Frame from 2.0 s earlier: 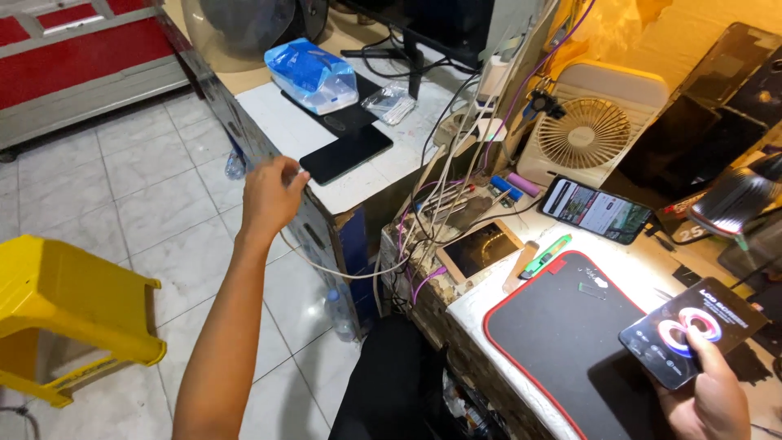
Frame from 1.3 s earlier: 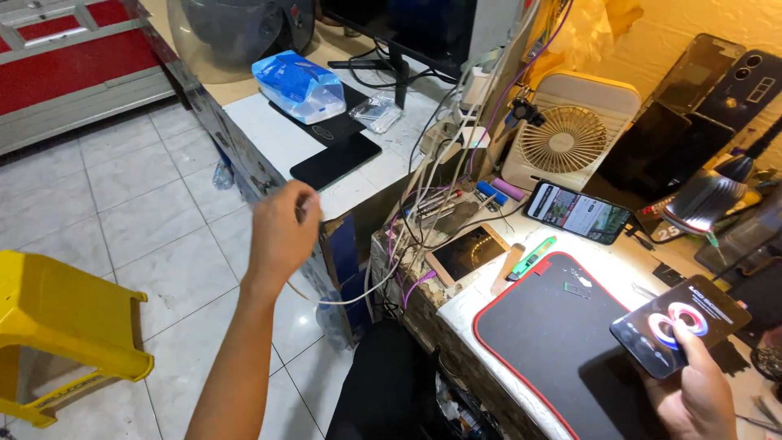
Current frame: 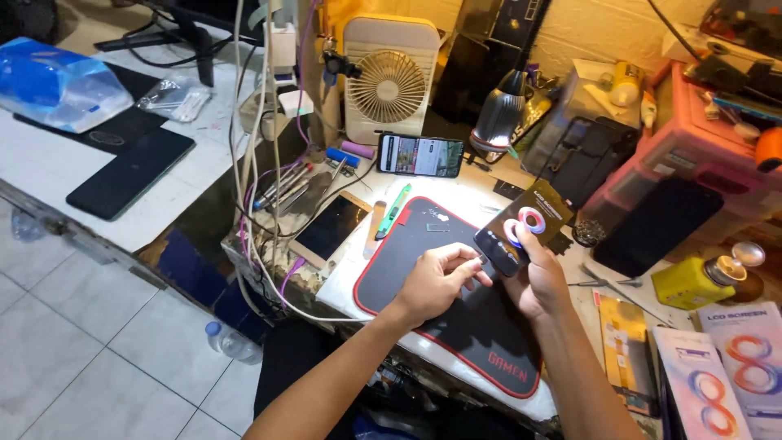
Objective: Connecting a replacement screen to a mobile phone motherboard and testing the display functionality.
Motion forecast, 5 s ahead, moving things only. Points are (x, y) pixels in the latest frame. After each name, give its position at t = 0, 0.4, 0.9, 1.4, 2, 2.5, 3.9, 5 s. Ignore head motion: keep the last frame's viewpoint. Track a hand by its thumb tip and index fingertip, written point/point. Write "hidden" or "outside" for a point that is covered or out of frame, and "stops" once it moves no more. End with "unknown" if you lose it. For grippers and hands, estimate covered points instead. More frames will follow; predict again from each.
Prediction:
phone with printed LCD screen film: (524, 227) (529, 223) (524, 220) (521, 221) (496, 224) (487, 226) (394, 239) (461, 267)
white charging cable: (293, 308) (302, 308) (306, 314) (317, 321) (313, 336) (293, 349) stops
left hand: (478, 263)/(486, 265) (484, 259)/(493, 262) (480, 263)/(486, 270) (482, 257)/(476, 261) (503, 276)/(466, 223) (495, 268)/(463, 211) (412, 278)/(380, 217) (466, 297)/(450, 242)
right hand: (518, 220)/(510, 227) (524, 216)/(513, 217) (510, 222)/(509, 214) (508, 223)/(502, 216) (487, 230)/(468, 252) (476, 255)/(462, 264) (451, 240)/(445, 226) (518, 231)/(508, 228)

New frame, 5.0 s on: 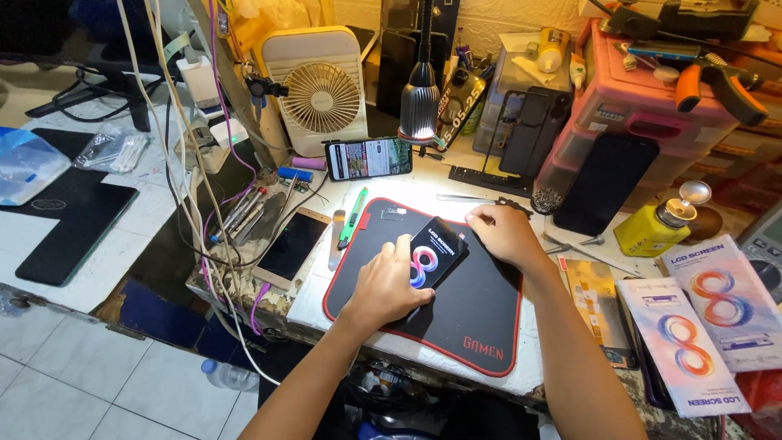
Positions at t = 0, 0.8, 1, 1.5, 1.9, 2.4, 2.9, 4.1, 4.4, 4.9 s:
left hand: (430, 294)/(407, 243) (433, 289)/(406, 252) (434, 290)/(406, 255) (432, 290)/(404, 249) (435, 289)/(404, 250) (435, 291)/(402, 259) (434, 286)/(399, 248) (104, 231)/(29, 200) (116, 232)/(32, 199) (116, 233)/(31, 191)

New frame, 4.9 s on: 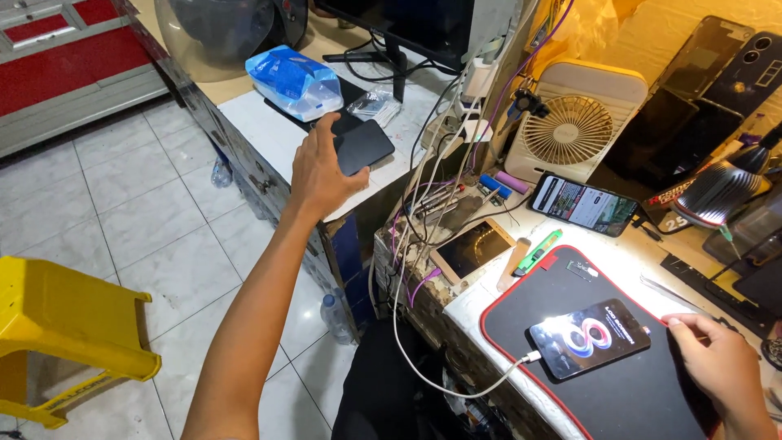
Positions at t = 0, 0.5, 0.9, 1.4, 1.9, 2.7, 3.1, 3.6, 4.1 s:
left hand: (367, 170)/(340, 117) (368, 169)/(337, 117) (366, 169)/(336, 118) (365, 170)/(337, 119) (367, 173)/(341, 120) (373, 175)/(352, 120) (365, 158)/(346, 119) (311, 143)/(314, 152) (319, 146)/(318, 153)

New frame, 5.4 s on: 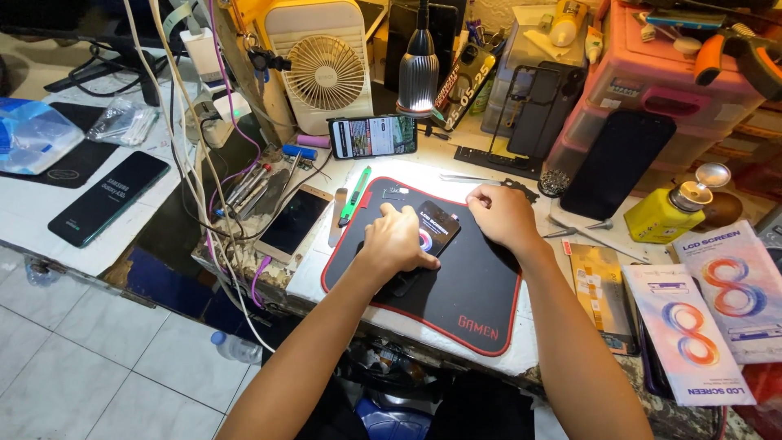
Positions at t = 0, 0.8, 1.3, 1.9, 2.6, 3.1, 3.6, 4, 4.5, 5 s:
phone with printed LCD screen film: (418, 247) (429, 216) (434, 182) (425, 185) (411, 195) (416, 195) (413, 188) stops
left hand: (437, 269)/(406, 224) (442, 243)/(412, 194) (461, 189)/(425, 152) (413, 159)/(439, 172) (396, 152)/(440, 169) (397, 150)/(451, 184) (393, 144)/(447, 178) stops
right hand: (474, 203)/(469, 200) (467, 211)/(462, 213) (463, 183)/(446, 191) (448, 185)/(432, 197) (449, 187)/(438, 211) outside outside outside outside (469, 177)/(460, 179)

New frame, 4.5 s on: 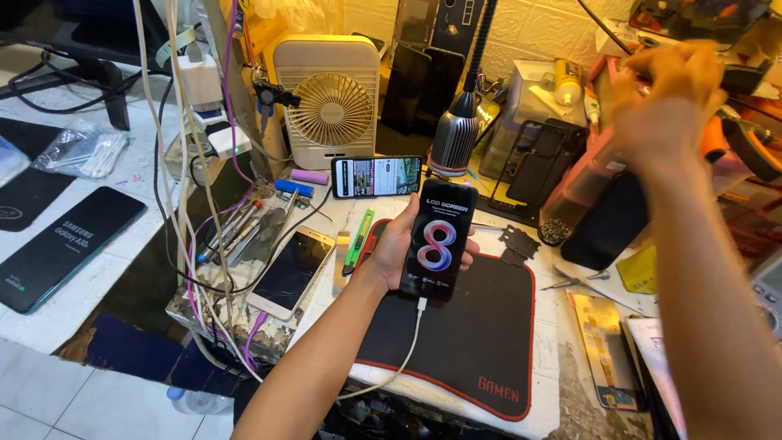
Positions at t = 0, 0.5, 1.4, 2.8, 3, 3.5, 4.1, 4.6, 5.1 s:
phone with printed LCD screen film: (437, 240) (436, 243) (439, 253) (439, 253) (440, 254) (441, 255) (438, 255) (439, 249) (439, 249)
left hand: (416, 192)/(473, 232) (419, 194)/(470, 230) (431, 204)/(469, 256) (434, 205)/(469, 251) (439, 206)/(470, 250) (438, 212)/(471, 244) (436, 206)/(468, 258) (430, 213)/(466, 230) (425, 211)/(463, 235)
right hand: (622, 74)/(628, 71) (487, 231)/(477, 231) (469, 257)/(463, 254) (464, 258)/(460, 257) (467, 257)/(461, 257) (467, 259)/(462, 257) (464, 259)/(462, 259) (471, 253)/(461, 254) (468, 253)/(460, 253)

